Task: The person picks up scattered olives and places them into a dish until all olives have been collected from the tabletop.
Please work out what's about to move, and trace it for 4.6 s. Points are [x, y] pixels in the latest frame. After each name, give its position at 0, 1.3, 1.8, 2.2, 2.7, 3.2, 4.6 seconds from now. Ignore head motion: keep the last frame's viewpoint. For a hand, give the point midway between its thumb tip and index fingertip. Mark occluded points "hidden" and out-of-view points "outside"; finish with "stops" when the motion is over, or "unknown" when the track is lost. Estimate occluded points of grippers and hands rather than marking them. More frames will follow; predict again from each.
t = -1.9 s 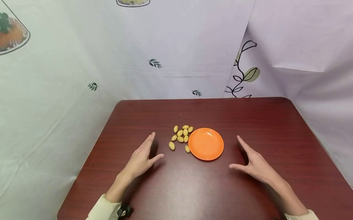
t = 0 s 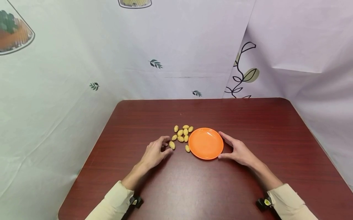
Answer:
yellow-green olive: [172, 145] [172, 147] [172, 147] [173, 142] [183, 133] [197, 134] [211, 136]
left hand: [168, 145] [171, 147] [172, 148] [172, 142] [182, 132] [197, 133] [210, 135]

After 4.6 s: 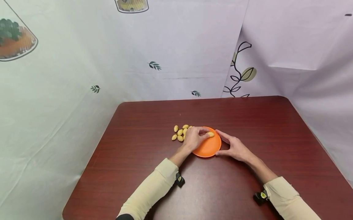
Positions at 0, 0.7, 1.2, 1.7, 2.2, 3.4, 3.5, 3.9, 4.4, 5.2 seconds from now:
yellow-green olive: [174, 137] [174, 137] [174, 137] [174, 137] [174, 137] [175, 135] [175, 134] [174, 132] [183, 129] [202, 130]
left hand: [209, 134] [201, 132] [186, 130] [174, 130] [173, 133] [173, 134] [173, 134] [173, 132] [182, 128] [202, 129]

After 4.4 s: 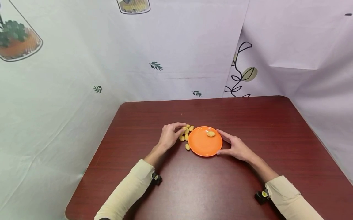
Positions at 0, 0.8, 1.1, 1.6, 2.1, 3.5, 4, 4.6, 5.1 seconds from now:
yellow-green olive: [184, 128] [203, 130] [205, 130] stops
left hand: [184, 128] [203, 128] [205, 129] [206, 130] [206, 131] [188, 126] [178, 124] stops

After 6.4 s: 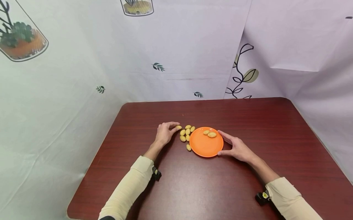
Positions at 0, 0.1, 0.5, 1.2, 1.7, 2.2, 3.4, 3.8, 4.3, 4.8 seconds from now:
yellow-green olive: [179, 127] [179, 127] [181, 125] [197, 128] [203, 131] [209, 136] [213, 139] stops
left hand: [177, 126] [177, 125] [180, 124] [196, 128] [202, 130] [209, 136] [211, 141] [212, 140] [211, 138] [204, 133]

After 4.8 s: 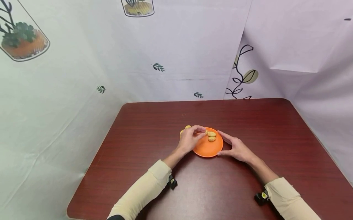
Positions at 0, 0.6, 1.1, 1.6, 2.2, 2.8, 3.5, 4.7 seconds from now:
yellow-green olive: [181, 132] [181, 132] [181, 132] [181, 132] [181, 132] [183, 132] [182, 131] [191, 127]
left hand: [204, 133] [189, 125] [181, 125] [180, 128] [181, 129] [182, 130] [181, 130] [191, 126]

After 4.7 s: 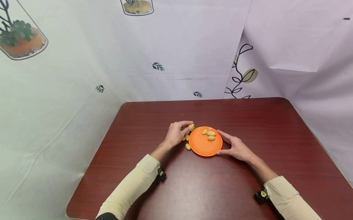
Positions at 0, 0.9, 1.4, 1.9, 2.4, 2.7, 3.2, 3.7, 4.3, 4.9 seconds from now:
yellow-green olive: [191, 126] [202, 132] [203, 135] stops
left hand: [190, 125] [202, 133] [203, 135] [203, 137] [203, 136] [203, 135] [198, 132] [184, 125] [180, 130] [179, 135]

